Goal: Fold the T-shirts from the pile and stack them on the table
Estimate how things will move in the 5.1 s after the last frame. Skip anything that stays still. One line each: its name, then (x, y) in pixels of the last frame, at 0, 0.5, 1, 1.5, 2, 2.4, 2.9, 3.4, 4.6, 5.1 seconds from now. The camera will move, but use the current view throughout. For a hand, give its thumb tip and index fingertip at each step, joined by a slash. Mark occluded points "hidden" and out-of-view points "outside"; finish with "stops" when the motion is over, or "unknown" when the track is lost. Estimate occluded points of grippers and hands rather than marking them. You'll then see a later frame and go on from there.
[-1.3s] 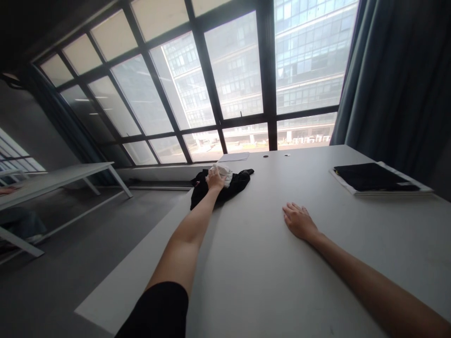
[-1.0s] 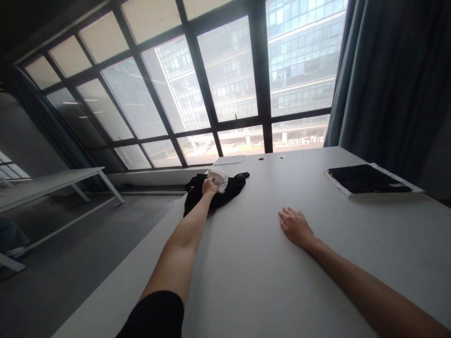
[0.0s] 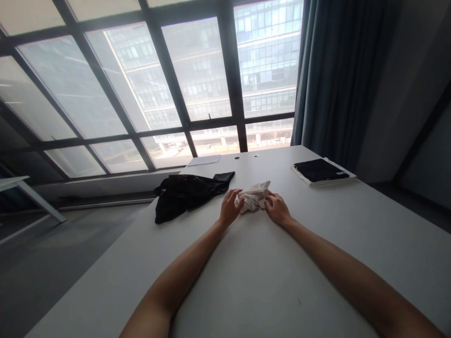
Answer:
white T-shirt: (253, 198) (256, 200) (254, 202) (256, 207) (257, 208) (267, 195) (264, 194) (272, 198) (269, 205) (276, 208)
left hand: (244, 200)/(244, 191) (246, 203)/(245, 197) (235, 193)/(237, 193) (248, 205)/(247, 197) (242, 198)/(240, 189) (247, 203)/(250, 199) (265, 221)/(269, 218) (234, 194)/(236, 203) (229, 196)/(230, 192) (269, 198)/(267, 192)
right hand: (266, 202)/(265, 198) (267, 203)/(265, 193) (277, 191)/(276, 188) (267, 197)/(267, 190) (271, 188)/(273, 191) (282, 171)/(281, 170) (273, 197)/(275, 199) unknown

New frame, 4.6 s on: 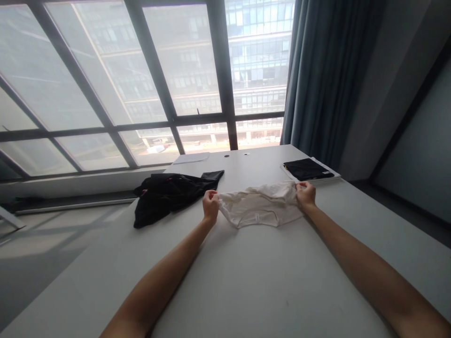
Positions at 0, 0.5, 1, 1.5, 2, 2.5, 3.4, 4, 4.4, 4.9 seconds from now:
white T-shirt: (258, 206) (266, 209) (258, 199) (261, 201) (262, 219) (256, 225) (261, 224) stops
crumpled black T-shirt: (172, 193) (172, 193) (172, 193) (172, 193) (172, 193) (172, 193) (161, 194) (156, 196) stops
left hand: (217, 197)/(218, 193) (258, 198)/(257, 193) (253, 172)/(252, 169) (249, 189)/(255, 185) (247, 215)/(249, 210) (243, 187)/(237, 189) (196, 183)/(193, 184) (250, 179)/(248, 176) (226, 176)/(227, 172) (239, 179)/(239, 176)
right hand: (296, 183)/(297, 185) (289, 185)/(291, 188) (289, 185)/(289, 188) (284, 188)/(284, 190) (304, 208)/(308, 212) (258, 184)/(256, 185) (267, 177)/(267, 176) (260, 174)/(263, 175) (268, 170)/(268, 173) (273, 171)/(272, 167)

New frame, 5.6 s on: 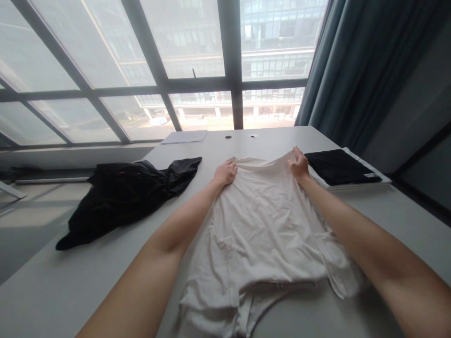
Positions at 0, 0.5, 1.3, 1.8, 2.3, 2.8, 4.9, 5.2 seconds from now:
white T-shirt: (262, 233) (259, 232) (262, 214) (271, 229) (277, 241) (278, 254) (271, 246) (272, 246)
left hand: (236, 168)/(237, 164) (245, 174)/(243, 168) (242, 308)/(255, 275) (231, 302)/(235, 305) (228, 320)/(231, 323) (228, 331)/(235, 332) (183, 270)/(185, 253) (182, 249)/(183, 243)
right hand: (289, 162)/(293, 148) (274, 174)/(273, 172) (319, 262)/(313, 250) (379, 236)/(370, 232) (398, 231)/(398, 228) (346, 334)/outside unknown

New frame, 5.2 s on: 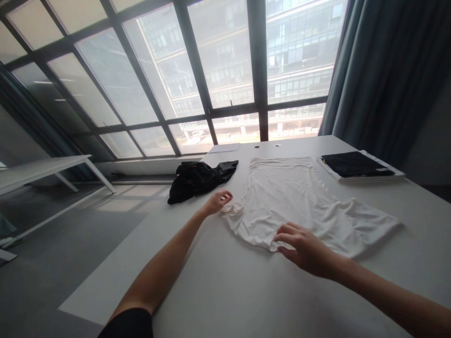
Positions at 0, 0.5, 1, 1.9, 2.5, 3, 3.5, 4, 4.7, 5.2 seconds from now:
white T-shirt: (290, 207) (290, 208) (289, 208) (287, 204) (281, 198) (280, 198) (280, 205) (286, 206) (283, 206) (281, 204)
left hand: (235, 201)/(234, 201) (225, 195)/(227, 196) (224, 209)/(223, 209) (217, 213)/(219, 212) (205, 218)/(205, 217) (235, 241)/(241, 222) (236, 241)/(241, 222) (237, 213)/(236, 201) (264, 228)/(272, 214) (285, 234)/(292, 221)
right hand: (279, 248)/(275, 246) (238, 236)/(235, 238) (236, 237)/(235, 237) (231, 199)/(231, 202) (229, 204)/(226, 203) (233, 191)/(230, 191) (268, 253)/(256, 233) (270, 264)/(256, 240) (324, 230)/(317, 214) (361, 212)/(365, 204)

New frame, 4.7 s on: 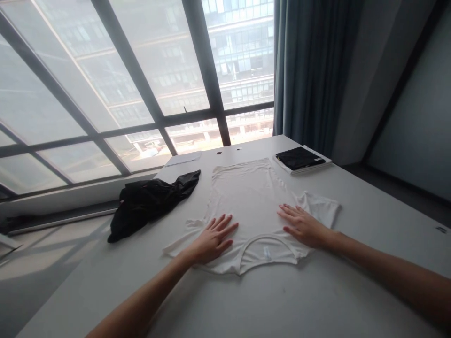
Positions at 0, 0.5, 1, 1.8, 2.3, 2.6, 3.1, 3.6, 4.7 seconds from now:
left hand: (232, 240)/(239, 223) (252, 240)/(258, 224) (255, 245)/(261, 228) (251, 250)/(257, 227) (186, 226)/(185, 228) (185, 221)/(186, 224) (187, 220)/(186, 222) (187, 227)/(194, 222) (219, 245)/(217, 226)
right hand: (285, 224)/(278, 211) (309, 200)/(312, 192) (313, 201)/(312, 191) (286, 241)/(275, 217) (283, 240)/(274, 224) stops

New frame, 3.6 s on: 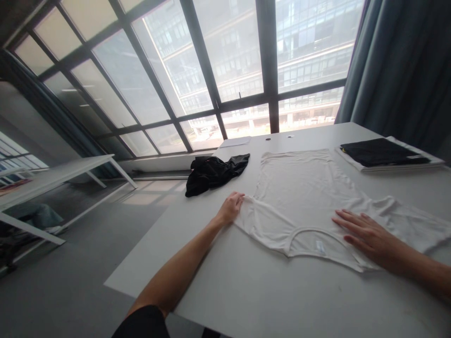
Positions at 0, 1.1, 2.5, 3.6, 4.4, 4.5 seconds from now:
white T-shirt: (302, 204) (304, 204) (300, 195) stops
left hand: (240, 197)/(245, 194) (268, 220)/(265, 203) (292, 255)/(306, 234) (369, 250)/(379, 233) unknown
right hand: (343, 238)/(331, 221) (343, 237)/(331, 220) (346, 246)/(329, 216) (380, 207)/(388, 193) (429, 192)/(397, 196) outside/(428, 191)

